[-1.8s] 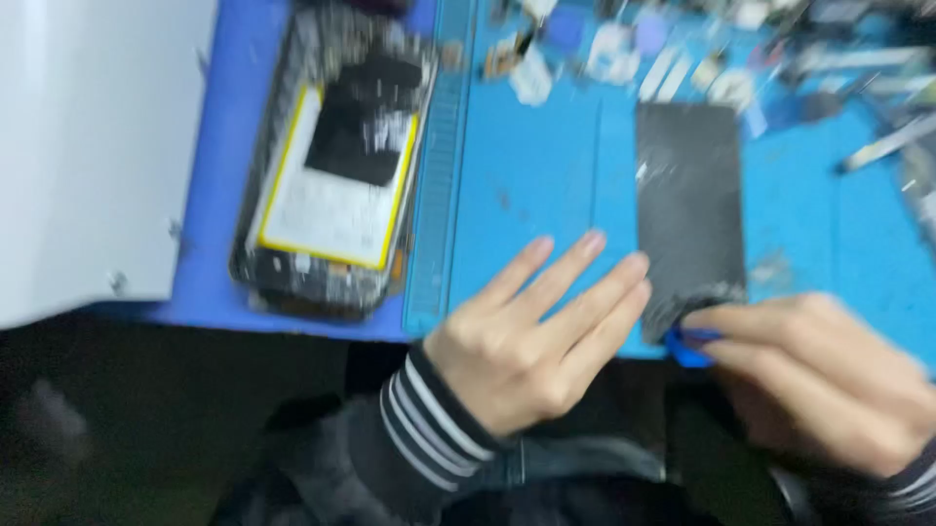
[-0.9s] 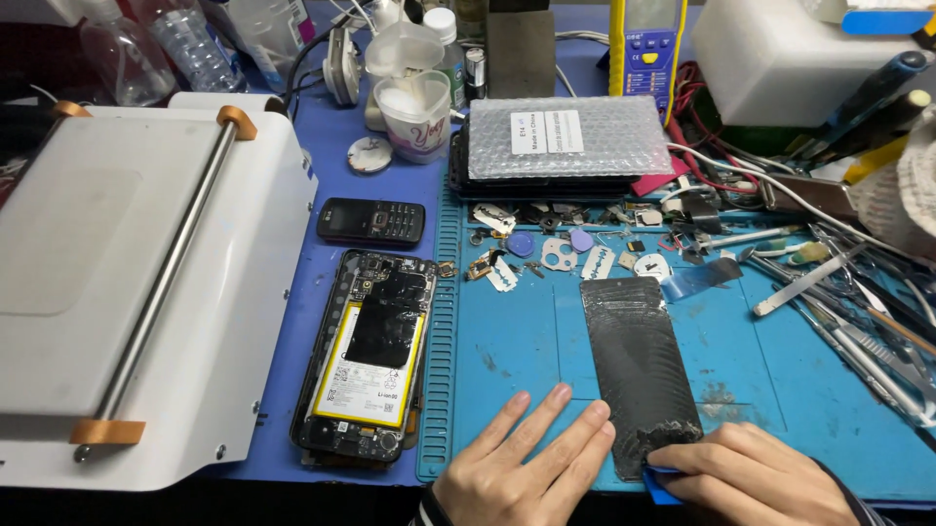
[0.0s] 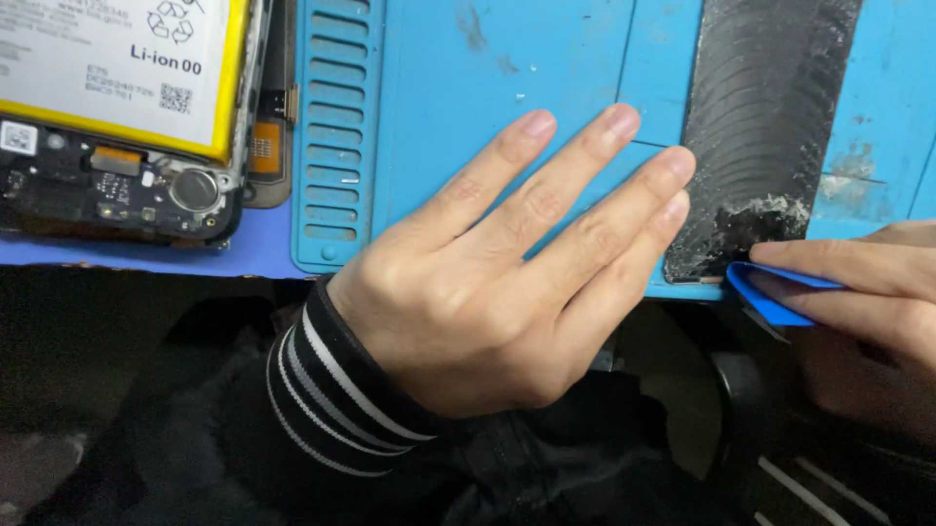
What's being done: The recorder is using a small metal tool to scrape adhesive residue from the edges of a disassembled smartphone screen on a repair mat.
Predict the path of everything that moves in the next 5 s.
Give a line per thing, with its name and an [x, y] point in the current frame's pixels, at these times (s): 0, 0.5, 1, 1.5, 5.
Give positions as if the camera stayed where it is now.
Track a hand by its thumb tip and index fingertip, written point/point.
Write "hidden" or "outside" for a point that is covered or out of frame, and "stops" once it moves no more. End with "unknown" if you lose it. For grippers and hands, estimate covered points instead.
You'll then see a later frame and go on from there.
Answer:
blue plastic film piece: [775, 294] outside outside stops
left hand: [646, 242]/[669, 192] [642, 283]/[678, 235] [678, 263]/[741, 223] [686, 269]/[755, 213] outside
right hand: [807, 324]/[762, 274] [911, 208]/outside outside unknown

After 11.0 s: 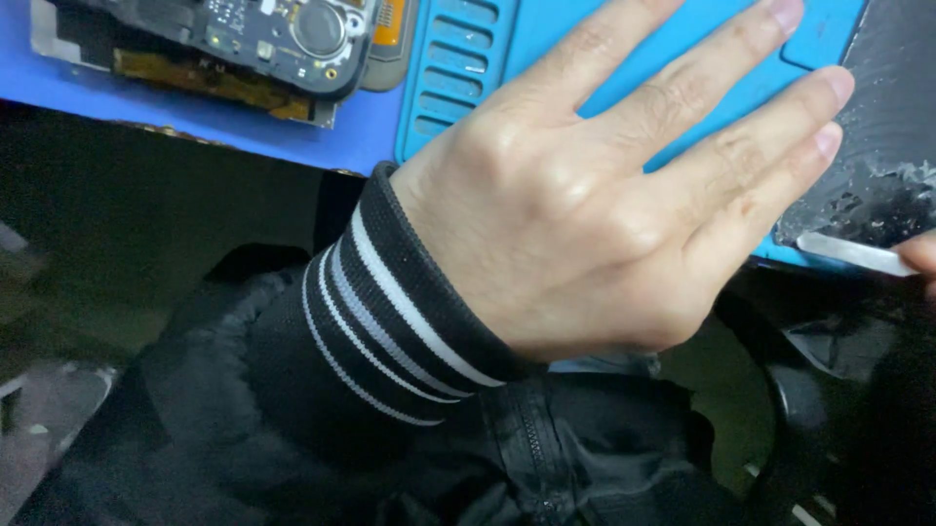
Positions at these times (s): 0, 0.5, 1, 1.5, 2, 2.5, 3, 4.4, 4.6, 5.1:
metal scalpel scraper: hidden hidden [830, 259] [806, 268] [798, 285] [787, 295] [783, 292] [768, 296] [763, 292] [758, 293]

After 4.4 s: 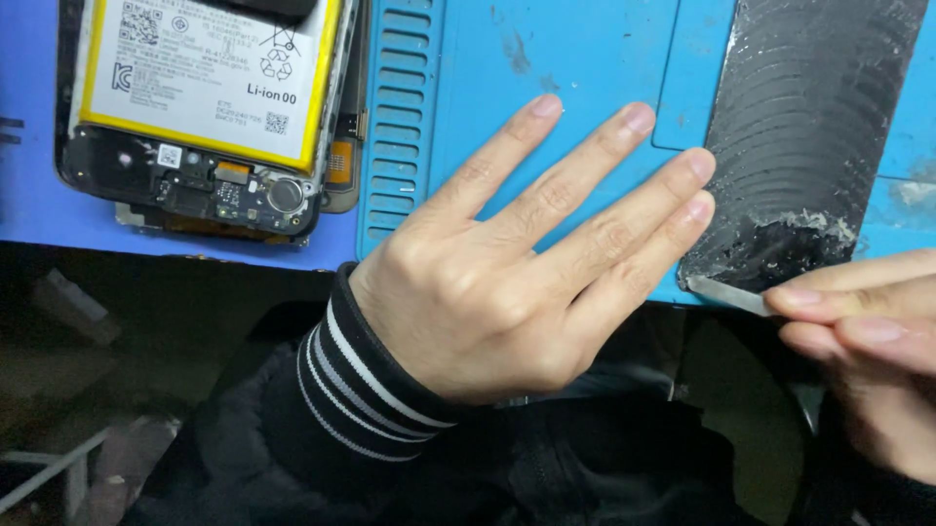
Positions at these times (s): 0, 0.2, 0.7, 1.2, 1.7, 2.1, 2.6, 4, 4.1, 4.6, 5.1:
metal scalpel scraper: [766, 307] [759, 304] [755, 304] [755, 305] [745, 300] [762, 300] [758, 301] [738, 300] [764, 307] [757, 306] [752, 304]
left hand: [649, 250]/[701, 200] [649, 248]/[702, 197] [647, 248]/[700, 197] [648, 248]/[693, 202] [641, 244]/[686, 197] [643, 242]/[686, 194] [642, 241]/[685, 194] [635, 249]/[683, 199] [640, 246]/[685, 204] [638, 250]/[687, 199] [629, 253]/[681, 198]
right hand: [822, 340]/[866, 329] [805, 333]/[858, 324] [812, 334]/[854, 329] [790, 339]/[851, 329] [776, 336]/[842, 319] [825, 327]/[854, 306] [808, 334]/[853, 310] [774, 334]/[832, 324] [811, 337]/[866, 325] [789, 337]/[855, 330] [781, 335]/[848, 318]

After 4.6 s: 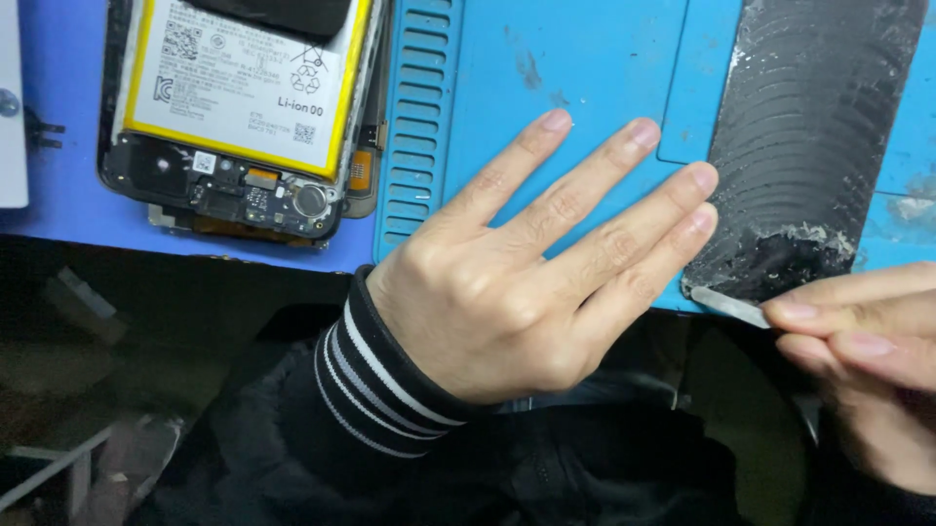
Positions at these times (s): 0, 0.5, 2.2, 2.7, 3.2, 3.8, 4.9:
black phone screen panel: [804, 114] [804, 114] [804, 114] [804, 114] outside outside [493, 157]
metal scalpel scraper: [765, 319] [761, 316] [757, 318] [893, 285] outside outside hidden
left hand: [652, 261]/[701, 213] [643, 263]/[695, 212] [649, 265]/[697, 219] [639, 261]/[696, 223] [812, 274]/[891, 212] outside [522, 279]/outside

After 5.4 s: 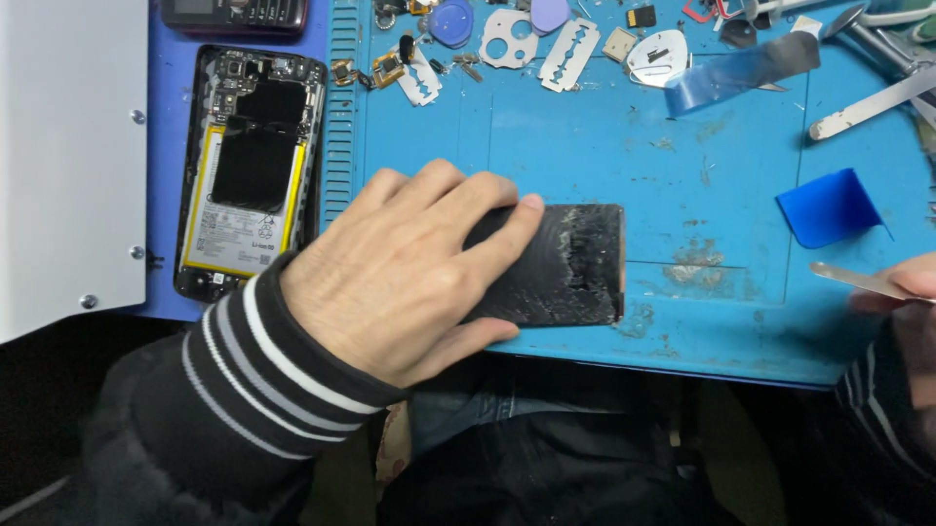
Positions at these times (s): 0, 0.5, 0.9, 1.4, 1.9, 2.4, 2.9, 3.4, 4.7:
black phone screen panel: [500, 266] [599, 252] [577, 262] [583, 236] [574, 239] stops
metal scalpel scraper: hidden [931, 303] [872, 347] [858, 301] [831, 380] [793, 378] [810, 419] [789, 406] [787, 405]
left hand: [506, 319]/[532, 199] [620, 309]/[653, 209] [613, 302]/[632, 247] [615, 320]/[637, 305] [618, 311]/[621, 295] [618, 286]/[624, 282] [609, 293]/[621, 287] [609, 301]/[625, 293] [603, 308]/[624, 292]

